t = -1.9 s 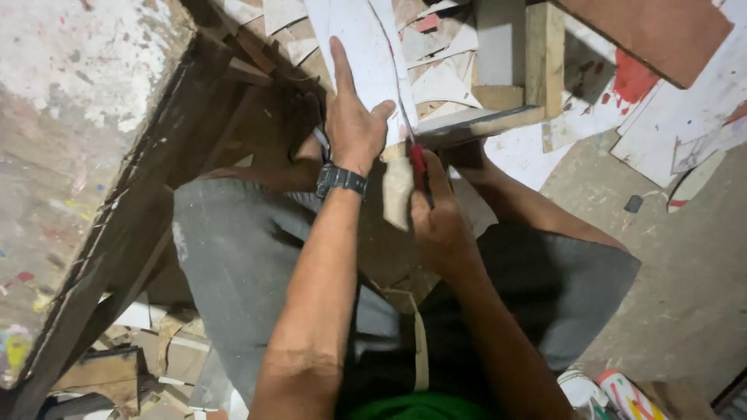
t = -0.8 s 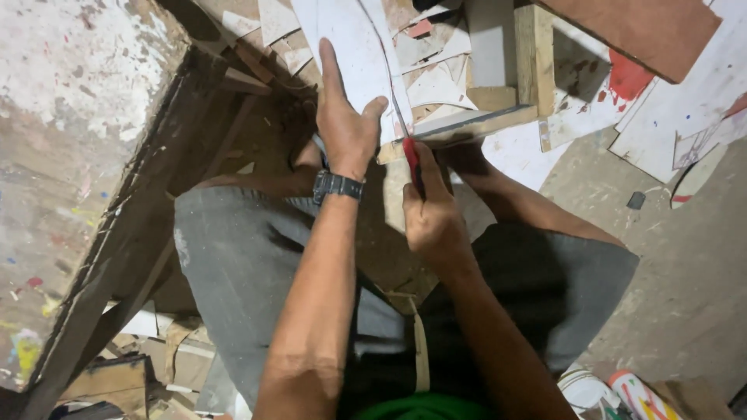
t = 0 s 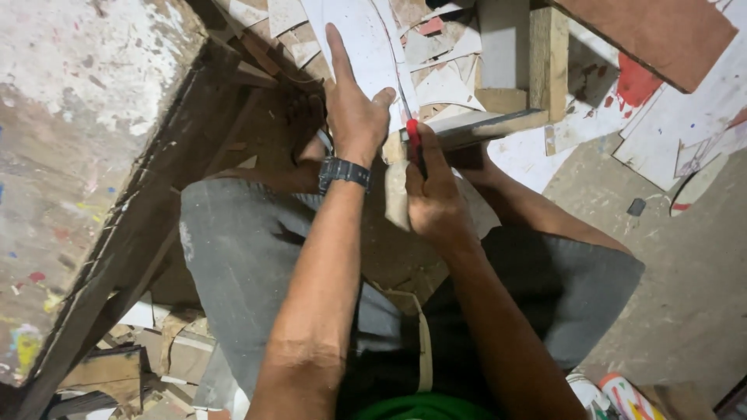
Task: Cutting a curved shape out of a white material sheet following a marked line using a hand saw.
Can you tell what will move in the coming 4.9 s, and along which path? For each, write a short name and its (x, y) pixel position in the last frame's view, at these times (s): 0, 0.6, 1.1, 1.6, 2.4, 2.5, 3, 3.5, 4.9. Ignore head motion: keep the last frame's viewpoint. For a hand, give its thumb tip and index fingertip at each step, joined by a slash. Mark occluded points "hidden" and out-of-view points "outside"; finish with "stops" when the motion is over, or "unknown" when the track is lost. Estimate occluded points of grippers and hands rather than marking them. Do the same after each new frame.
red-handled hand saw: (411, 123) (418, 139) (409, 121) (419, 139) (411, 118) (418, 134) (413, 130) (411, 119) (412, 128)
left hand: (393, 94)/(322, 27) (391, 94)/(324, 28) (392, 93)/(326, 30) (392, 91)/(332, 28) (391, 92)/(329, 30) (391, 93)/(330, 30) (390, 93)/(327, 29) (391, 97)/(302, 53) (388, 99)/(325, 71)
right hand: (399, 172)/(417, 144) (419, 182)/(428, 140) (401, 171)/(414, 149) (422, 183)/(429, 142) (413, 158)/(424, 114) (417, 181)/(425, 140) (405, 171)/(411, 143) (404, 166)/(413, 123) (408, 175)/(413, 158)

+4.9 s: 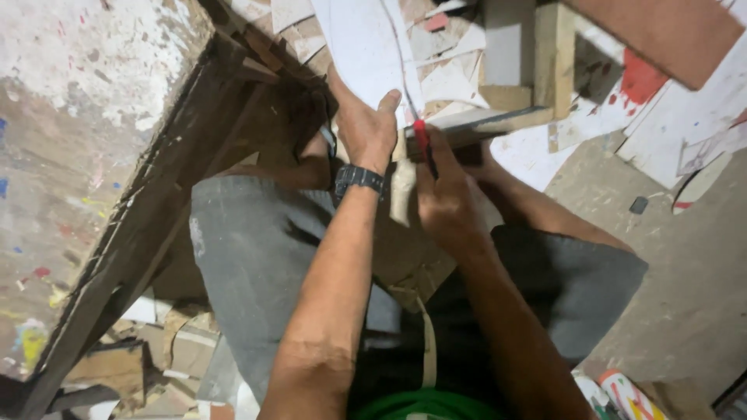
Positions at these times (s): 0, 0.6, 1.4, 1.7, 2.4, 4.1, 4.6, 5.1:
red-handled hand saw: (419, 124) (430, 132) (420, 124) (426, 144) (419, 125) (425, 147) (417, 131) (417, 130)
right hand: (414, 171)/(419, 154) (434, 183)/(444, 132) (403, 175)/(419, 137) (430, 193)/(436, 145) (420, 168)/(431, 123) (420, 202)/(423, 186) (418, 175)/(429, 128) (414, 180)/(428, 137)

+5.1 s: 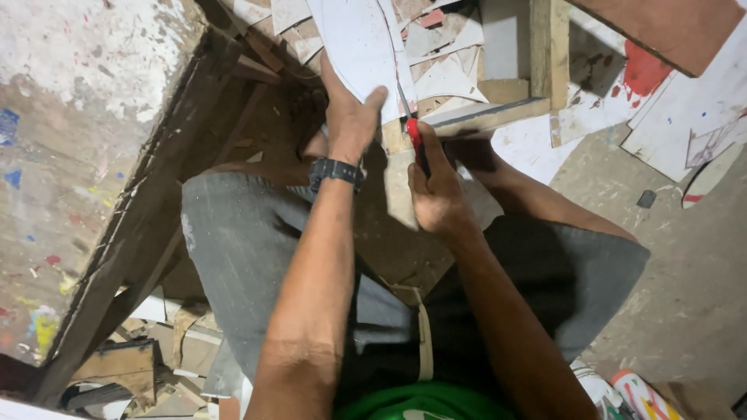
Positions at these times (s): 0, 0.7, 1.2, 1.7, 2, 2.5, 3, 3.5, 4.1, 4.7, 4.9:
red-handled hand saw: (411, 120) (424, 161) (409, 121) (415, 137) (408, 117) (411, 125) (409, 114) (408, 114) (425, 167) (420, 151) (429, 179)
left hand: (381, 90)/(325, 48) (392, 97)/(326, 55) stops
right hand: (410, 170)/(422, 126) (425, 205)/(427, 162) (410, 165)/(422, 120) (418, 184)/(422, 139) (411, 162)/(422, 121) (411, 171)/(420, 127) (410, 156)/(419, 118) (408, 157)/(420, 117) (426, 208)/(434, 165) (420, 201)/(429, 156) (430, 221)/(437, 175)

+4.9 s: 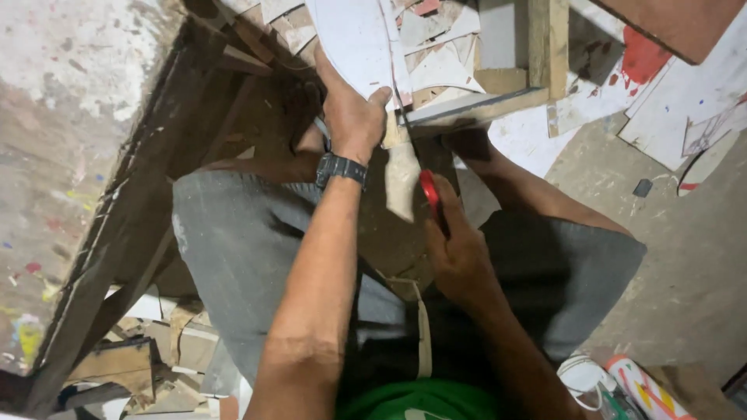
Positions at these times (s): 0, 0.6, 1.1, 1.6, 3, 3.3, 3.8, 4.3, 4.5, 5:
red-handled hand saw: (425, 173) (402, 116) (403, 111) (407, 127) (410, 126) (406, 117) (420, 152) (414, 148) (412, 139) (517, 131)
left hand: (387, 91)/(318, 42) (381, 89)/(316, 36) (385, 92)/(306, 37) (383, 91)/(323, 54) (383, 90)/(333, 70) (382, 89)/(331, 66) (382, 89)/(333, 69) (384, 90)/(335, 68) (383, 89)/(337, 69) (391, 106)/(347, 69)
right hand: (426, 216)/(433, 169) (407, 161)/(421, 121) (404, 157)/(415, 113) (407, 172)/(421, 123) (412, 172)/(414, 134) (408, 167)/(420, 119) (420, 199)/(427, 155) (418, 182)/(419, 144) (416, 182)/(422, 140) (476, 187)/(480, 177)

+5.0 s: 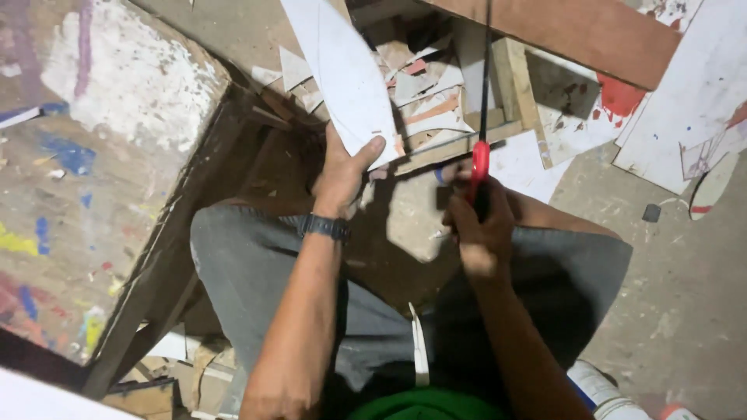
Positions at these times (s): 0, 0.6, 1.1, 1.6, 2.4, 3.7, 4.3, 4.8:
red-handled hand saw: (481, 145) (492, 184) (487, 205) (502, 222) (483, 220) (486, 170) (427, 129) (428, 149)
white curved board: (348, 79) (407, 156) (421, 176) (415, 181) (408, 165) (426, 267) (406, 205) (385, 182)
left hand: (381, 134)/(347, 110) (430, 242)/(403, 192) (449, 298)/(426, 218) (434, 287)/(413, 217) (436, 267)/(388, 207) (414, 275)/(402, 246) (406, 137)/(375, 115) (378, 125)/(368, 118)
right hand: (454, 192)/(457, 184) (461, 250)/(462, 224) (456, 278)/(453, 250) (459, 302)/(461, 264) (451, 278)/(461, 266) (463, 241)/(472, 227) (414, 172)/(419, 174) (427, 191)/(438, 158)

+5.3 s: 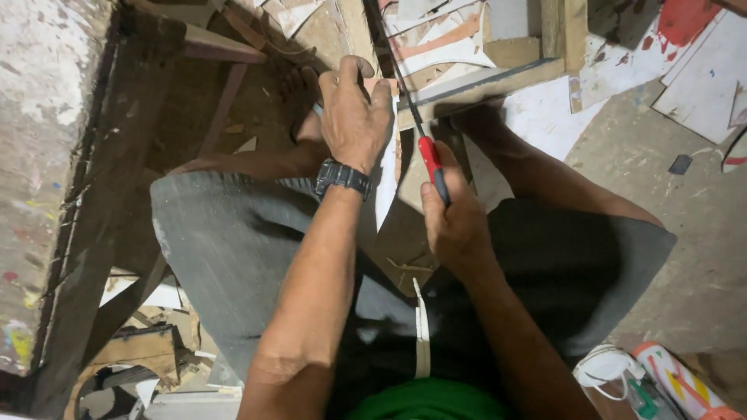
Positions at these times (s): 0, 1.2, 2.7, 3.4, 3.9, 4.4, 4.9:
red-handled hand saw: (424, 138) (418, 151) (400, 128) (422, 127) (452, 89) (592, 160) outside
white curved board: (388, 161) (387, 165) (380, 160) (380, 159) (390, 172) (464, 299) outside
left hand: (382, 82)/(367, 77) (383, 84)/(367, 80) (374, 77)/(358, 72) (374, 78)/(359, 71) (393, 93)/(385, 81) (507, 234)/(515, 203) outside
right hand: (425, 184)/(440, 144) (423, 198)/(432, 155) (401, 162)/(406, 123) (418, 171)/(426, 155) (423, 155)/(460, 108) (519, 246)/(607, 179) outside

